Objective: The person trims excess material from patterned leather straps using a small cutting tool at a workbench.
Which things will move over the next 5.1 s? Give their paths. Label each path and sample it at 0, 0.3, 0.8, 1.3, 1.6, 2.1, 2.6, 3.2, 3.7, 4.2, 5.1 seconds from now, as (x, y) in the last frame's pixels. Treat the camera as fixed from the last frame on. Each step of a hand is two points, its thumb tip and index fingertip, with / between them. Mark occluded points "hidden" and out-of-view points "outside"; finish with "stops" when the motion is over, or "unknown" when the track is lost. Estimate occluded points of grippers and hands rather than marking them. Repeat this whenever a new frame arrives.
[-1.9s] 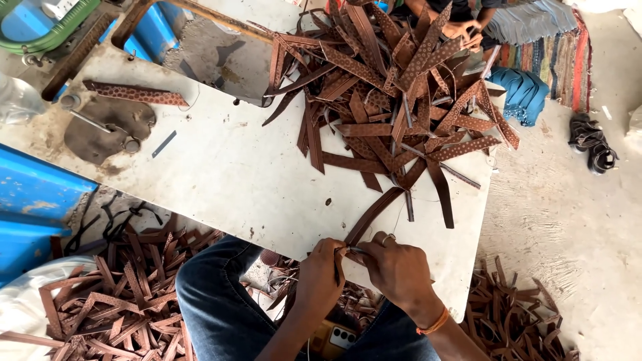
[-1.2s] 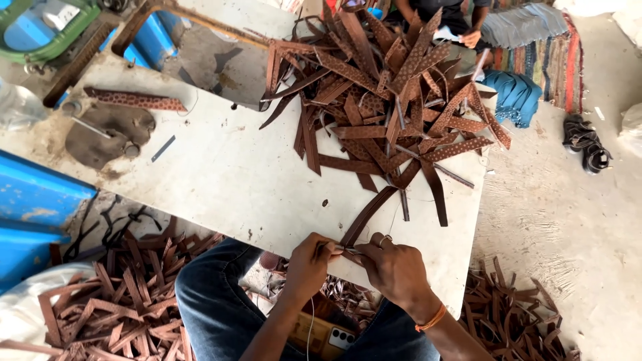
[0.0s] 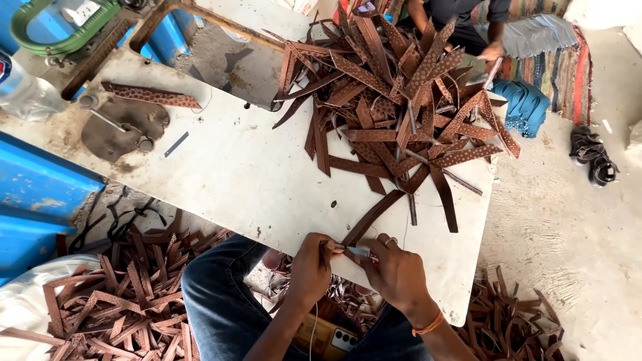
small red-handled thread snips: (360, 252) (359, 254) (359, 254) (364, 253) (374, 264) (362, 261) (352, 247) (352, 251) (367, 261) (368, 263) (351, 254)
brown V-shaped leather strap: (357, 233) (357, 233) (358, 233) (358, 232) (371, 242) (357, 230) (354, 229) (353, 230) (356, 230) (351, 236) (349, 236)
left hand: (332, 242)/(329, 245) (332, 242)/(330, 245) (327, 238)/(331, 242) (326, 239)/(331, 242) (332, 245)/(338, 248) (332, 248)/(328, 247) (327, 241)/(329, 245) (322, 237)/(325, 241) (322, 237)/(327, 241) (318, 241)/(324, 244) (318, 241)/(322, 244)
right hand: (361, 254)/(362, 247) (357, 258)/(365, 251) (359, 258)/(364, 251) (362, 257)/(369, 254) (360, 268)/(365, 266) (357, 266)/(360, 242) (354, 252)/(355, 244) (356, 257)/(357, 247) (355, 263)/(368, 242) (364, 267)/(369, 249) (349, 258)/(350, 246)

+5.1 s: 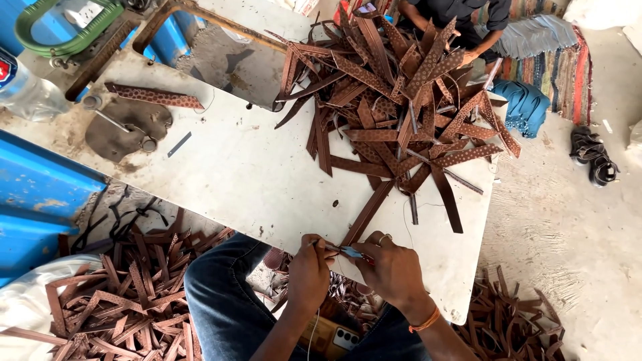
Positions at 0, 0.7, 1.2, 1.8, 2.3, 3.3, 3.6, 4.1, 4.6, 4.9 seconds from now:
small red-handled thread snips: (354, 254) (360, 262) (336, 291) (405, 200) (409, 275) (351, 259) (323, 248) (332, 264) (314, 164) (453, 205)
brown V-shaped leather strap: (352, 236) (350, 235) (316, 240) hidden hidden hidden hidden hidden hidden hidden
brown V-shaped leather strap: hidden hidden hidden (393, 172) (334, 223) (290, 224) (297, 230) (232, 253) (228, 271) (330, 246)
brown V-shaped leather strap: hidden hidden hidden hidden (364, 217) (329, 235) (331, 229) (315, 239) (280, 177) (280, 181)
thin dark leather strip: (323, 246) (307, 243) hidden hidden hidden hidden hidden hidden hidden hidden
thin dark leather strip: hidden hidden hidden hidden hidden hidden (295, 200) (230, 215) (214, 224) (359, 231)
left hand: (321, 241)/(325, 244) (312, 239)/(320, 242) (309, 286)/(314, 289) (334, 288)/(337, 287) (346, 237)/(348, 232) (285, 239)/(297, 237) (283, 244)/(296, 244) (222, 269)/(232, 254) (213, 287)/(222, 276) (312, 261)/(328, 237)
right hand: (352, 257)/(353, 246) (356, 271)/(370, 250) (333, 303)/(322, 268) (397, 200)/(406, 190) (388, 268)/(385, 256) (341, 262)/(340, 238) (321, 249)/(322, 238) (332, 268)/(328, 252) (316, 175)/(305, 159) (446, 199)/(448, 190)

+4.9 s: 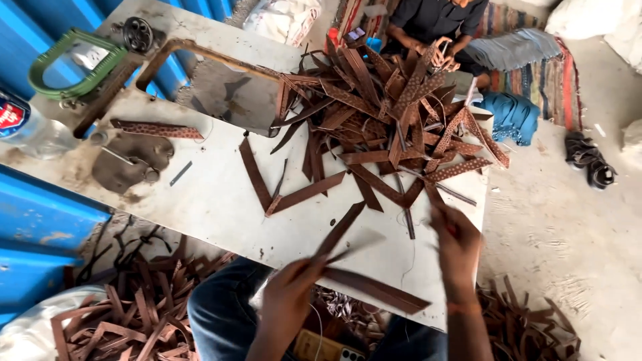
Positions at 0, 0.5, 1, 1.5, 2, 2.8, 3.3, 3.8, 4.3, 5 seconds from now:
small red-handled thread snips: (441, 219) (387, 283) (389, 254) (375, 280) (371, 280) (373, 277) (367, 272) (360, 269) stops
brown V-shaped leather strap: (326, 266) (344, 258) (347, 255) stops
thin dark leather strip: (353, 249) (371, 251) (355, 257) (349, 266) (343, 276) (345, 278) (347, 278) (340, 275) stops
left hand: (309, 281)/(323, 256) (342, 271)/(340, 262) (350, 271)/(342, 263) (347, 266)/(347, 266) (344, 261)/(344, 264) (347, 262)/(346, 265) (348, 262)/(346, 264) (343, 259)/(341, 263) stops
right hand: (434, 213)/(437, 204) (391, 289)/(387, 267) (382, 257)/(390, 247) (365, 283)/(374, 269) (363, 283)/(368, 264) (373, 278)/(374, 269) (370, 276)/(372, 267) (364, 269)/(366, 267) stops

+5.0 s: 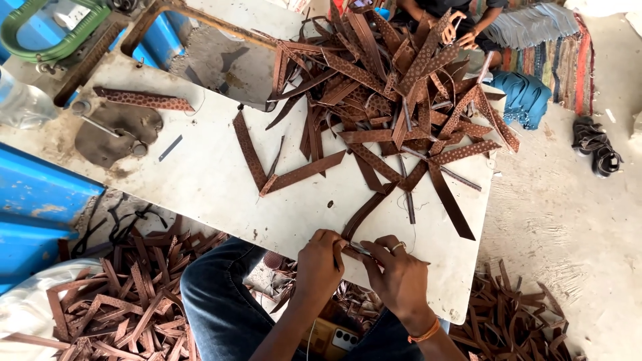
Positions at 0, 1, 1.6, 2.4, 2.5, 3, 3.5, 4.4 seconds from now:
small red-handled thread snips: (359, 249) (356, 250) (356, 248) (358, 252) (359, 251) (353, 249) (365, 245) (374, 251)
thin dark leather strip: (337, 257) (336, 260) (330, 255) (334, 255) (331, 254) (317, 249) (313, 238) hidden
left hand: (339, 242)/(337, 244) (338, 245)/(334, 244) (332, 242)/(332, 241) (337, 245)/(335, 242) (332, 243)/(337, 243) (323, 239)/(325, 239) (323, 231)/(331, 233) (336, 236)/(335, 235)
right hand: (366, 255)/(367, 245) (363, 253)/(361, 248) (360, 248)/(359, 241) (360, 255)/(362, 250) (362, 255)/(360, 250) (353, 253)/(353, 244) (359, 248)/(362, 241) (374, 256)/(376, 241)

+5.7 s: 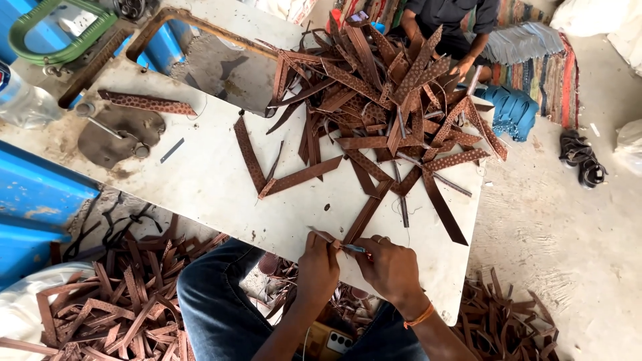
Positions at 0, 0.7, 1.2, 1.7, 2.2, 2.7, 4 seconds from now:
small red-handled thread snips: (356, 250) (369, 253) (391, 281) (362, 262) (387, 268) (452, 261) (365, 255)
brown V-shaped leather strap: (351, 238) (350, 237) (382, 258) hidden hidden hidden hidden
brown V-shaped leather strap: (266, 189) (266, 189) (266, 189) (266, 189) (262, 183) (346, 238) (344, 238)
thin dark leather strip: (323, 237) (309, 229) (225, 259) hidden hidden hidden hidden
left hand: (335, 243)/(332, 244) (330, 236)/(330, 240) (240, 268)/(257, 275) (314, 256)/(318, 254) (267, 188)/(266, 187) (335, 231)/(337, 232) (336, 253)/(337, 244)
right hand: (353, 254)/(356, 247) (361, 255)/(366, 246) (381, 282)/(391, 269) (339, 258)/(341, 242) (369, 261)/(367, 254) (435, 255)/(427, 249) (355, 254)/(356, 247)

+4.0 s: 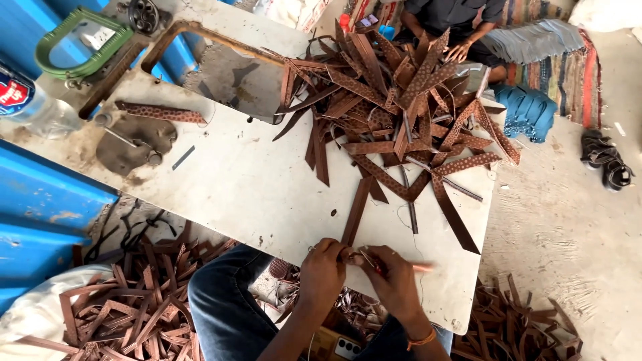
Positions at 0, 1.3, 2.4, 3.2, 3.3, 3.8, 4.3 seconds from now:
right hand: (360, 261)/(361, 254) (371, 263)/(365, 255) (376, 266)/(365, 261) (367, 264)/(363, 256) stops

